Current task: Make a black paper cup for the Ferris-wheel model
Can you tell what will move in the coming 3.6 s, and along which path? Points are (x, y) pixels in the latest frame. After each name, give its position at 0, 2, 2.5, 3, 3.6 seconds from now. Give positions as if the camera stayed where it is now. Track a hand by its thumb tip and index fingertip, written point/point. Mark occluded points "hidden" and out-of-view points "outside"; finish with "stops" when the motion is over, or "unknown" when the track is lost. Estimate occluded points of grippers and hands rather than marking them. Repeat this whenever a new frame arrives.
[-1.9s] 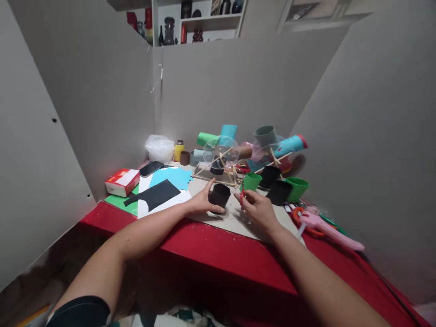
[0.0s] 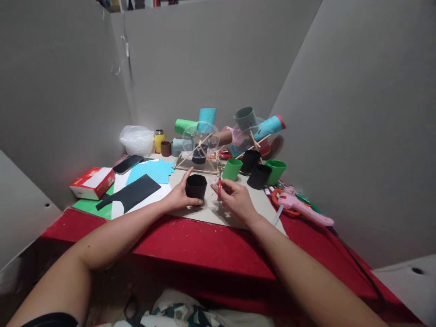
small red-handled scissors: (219, 186) hidden (238, 190) (227, 184) (220, 189)
left hand: (203, 203)/(191, 166) (203, 211)/(192, 175) (201, 211)/(192, 174) (201, 206)/(191, 171) (201, 203)/(190, 169)

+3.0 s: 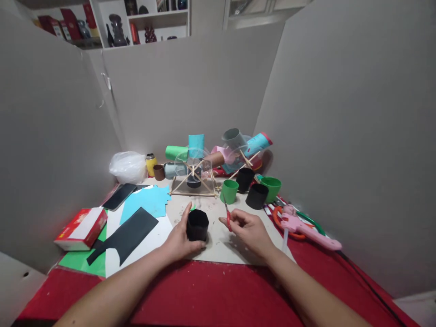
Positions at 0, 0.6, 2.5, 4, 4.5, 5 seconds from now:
black paper cup: (198, 226) (197, 225) (196, 228) (203, 219) stops
green paper cup: (229, 191) (229, 191) hidden (228, 251) (232, 258) (222, 241)
small red-handled scissors: (228, 216) (222, 218) (221, 224) stops
left hand: (204, 245)/(188, 203) (204, 242)/(187, 201) (203, 246)/(188, 202) (211, 250)/(215, 235) (209, 256)/(218, 233) (213, 257)/(212, 228)

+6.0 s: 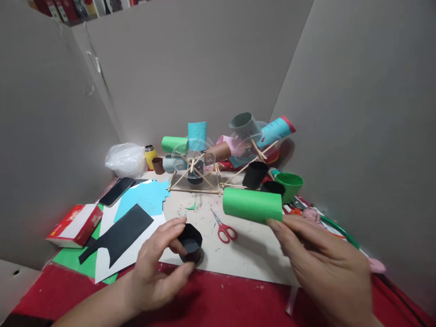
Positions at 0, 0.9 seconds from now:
black paper cup: (190, 243) (202, 217)
left hand: (187, 265)/(183, 230) (202, 224)/(197, 230)
right hand: (268, 223)/(265, 229) (289, 195)/(282, 186)

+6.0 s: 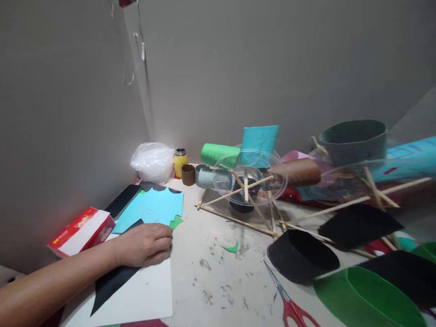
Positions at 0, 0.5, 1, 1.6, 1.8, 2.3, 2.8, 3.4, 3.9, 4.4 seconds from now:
cut black paper sheet: (119, 270) (128, 250) (115, 269) (123, 259) (123, 257) (121, 250) (112, 250) (111, 252) (108, 255) (103, 255)
left hand: (169, 254)/(171, 255) (165, 252)/(174, 250) (163, 252)/(173, 251) (159, 242)/(161, 233) (159, 239)/(159, 230) (157, 236)/(158, 229) (157, 235)/(156, 230) (157, 235)/(158, 228) (158, 237)/(158, 234) (158, 233)/(157, 235)

